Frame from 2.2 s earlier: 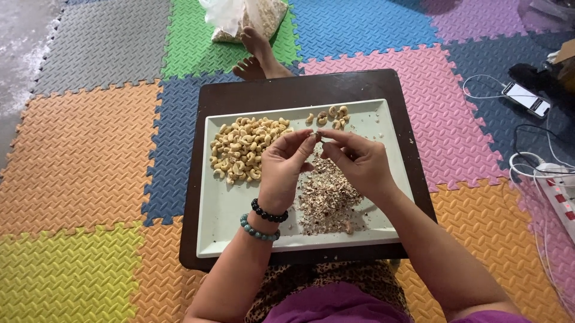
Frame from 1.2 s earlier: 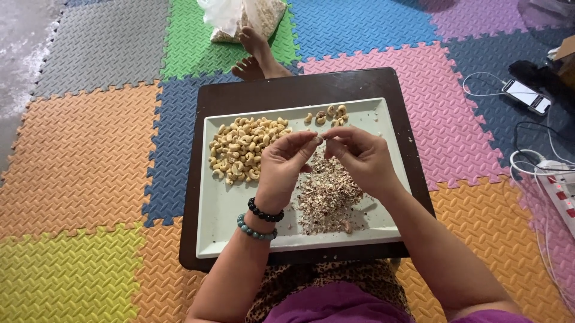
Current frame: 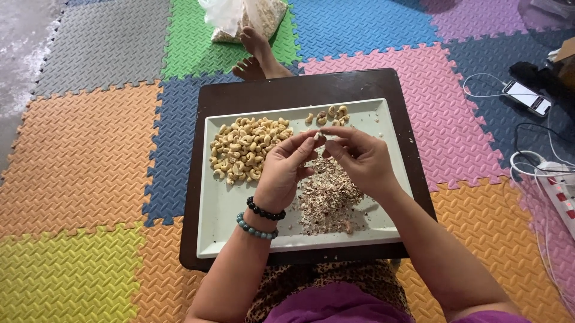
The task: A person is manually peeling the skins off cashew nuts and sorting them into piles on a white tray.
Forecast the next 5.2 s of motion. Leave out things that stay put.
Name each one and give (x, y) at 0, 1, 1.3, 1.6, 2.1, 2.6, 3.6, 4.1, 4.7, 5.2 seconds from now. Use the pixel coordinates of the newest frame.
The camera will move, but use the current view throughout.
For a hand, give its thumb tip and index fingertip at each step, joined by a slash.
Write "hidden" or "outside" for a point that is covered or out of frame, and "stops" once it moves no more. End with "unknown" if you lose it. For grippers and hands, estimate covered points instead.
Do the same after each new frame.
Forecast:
small black-handled knife: (348, 149) (346, 152) (347, 149) (346, 150) (352, 117) (349, 124) (344, 150) (345, 153) (345, 150) (395, 166)
cashew nut: (332, 110) (332, 110) (332, 110) (332, 110) (332, 110) (332, 130) (314, 136) stops
left hand: (311, 141)/(314, 132) (315, 145)/(313, 138) (315, 143)/(317, 139) (314, 140)/(316, 136) (276, 140)/(272, 131) (311, 145)/(308, 129) (313, 143)/(313, 130) (314, 145)/(312, 135) (315, 144)/(313, 131) (314, 143)/(314, 136)
right hand: (328, 144)/(324, 129) (322, 144)/(320, 136) (324, 139)/(321, 134) (325, 144)/(320, 131) (341, 121)/(336, 89) (324, 138)/(329, 98) (323, 147)/(319, 128) (321, 144)/(316, 128) (322, 145)/(318, 125) (327, 143)/(316, 131)

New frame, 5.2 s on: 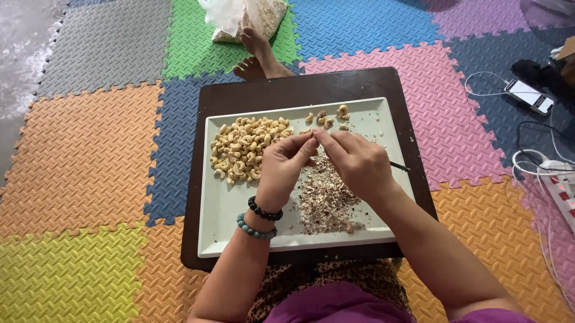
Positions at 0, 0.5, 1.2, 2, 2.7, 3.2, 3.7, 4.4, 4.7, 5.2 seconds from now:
small black-handled knife: (395, 165) (345, 149) (351, 141) (348, 151) (352, 120) (348, 139) (348, 145) (347, 154) (347, 146) (337, 149)
cashew nut: (342, 109) (342, 109) (342, 109) (342, 109) (330, 126) (322, 137) (315, 138) (316, 136) (317, 143) (303, 160)
left hand: (314, 142)/(314, 136) (309, 137)/(314, 128) (302, 136)/(311, 133) (303, 138)/(313, 135) (270, 139)/(270, 133) (319, 146)/(320, 136) (307, 140)/(311, 129) (315, 143)/(315, 134) (309, 137)/(314, 139) (304, 139)/(310, 129)
right hand: (327, 142)/(316, 130) (324, 144)/(319, 124) (332, 134)/(326, 123) (325, 141)/(320, 129) (350, 124)/(349, 115) (325, 143)/(327, 134) (327, 146)/(322, 130) (325, 141)/(318, 134) (326, 142)/(320, 130) (314, 157)/(309, 120)

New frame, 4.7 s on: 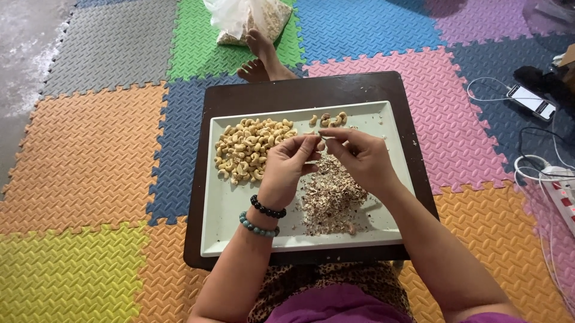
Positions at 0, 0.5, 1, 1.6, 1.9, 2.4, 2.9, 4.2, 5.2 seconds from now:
cashew nut: (320, 144) (305, 160) (310, 150) (316, 136) stops
left hand: (311, 138)/(317, 140) (307, 140)/(313, 130) (306, 132)/(329, 132) (311, 138)/(313, 133) stops
right hand: (329, 143)/(323, 131) (316, 158)/(312, 121) (316, 148)/(325, 112) (326, 143)/(322, 125) (324, 147)/(322, 133) (320, 144)/(319, 133) stops

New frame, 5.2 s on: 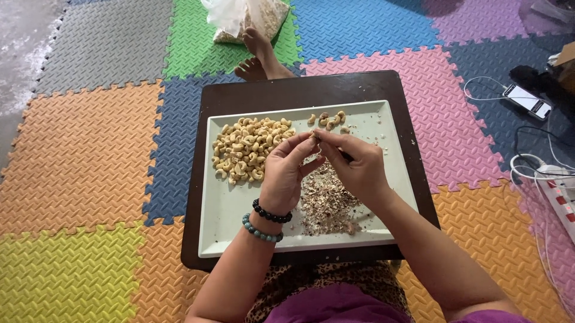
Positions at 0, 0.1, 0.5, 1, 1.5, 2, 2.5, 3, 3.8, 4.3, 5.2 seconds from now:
small black-handled knife: (346, 156) (346, 157) (349, 151) (347, 153) (350, 152) (349, 151) (351, 150) (348, 153) (368, 117) (351, 123) (348, 150)
cashew nut: (344, 130) (344, 130) (344, 130) (344, 130) (344, 130) (344, 130) (344, 130) (344, 130) (344, 130) (341, 131) (315, 135)
left hand: (312, 142)/(311, 136) (311, 142)/(311, 137) (314, 141)/(314, 136) (309, 139)/(311, 132) (312, 139)/(313, 132) (311, 141)/(314, 133) (311, 141)/(315, 133) (311, 139)/(311, 130) (297, 135)/(305, 130) (274, 129)/(273, 122) (311, 138)/(311, 130)
right hand: (322, 142)/(317, 130) (322, 142)/(316, 130) (327, 137)/(321, 129) (325, 143)/(321, 127) (324, 140)/(320, 129) (326, 143)/(322, 131) (327, 142)/(324, 131) (326, 144)/(323, 130) (352, 117)/(357, 89) (345, 132)/(339, 103) (326, 145)/(322, 126)

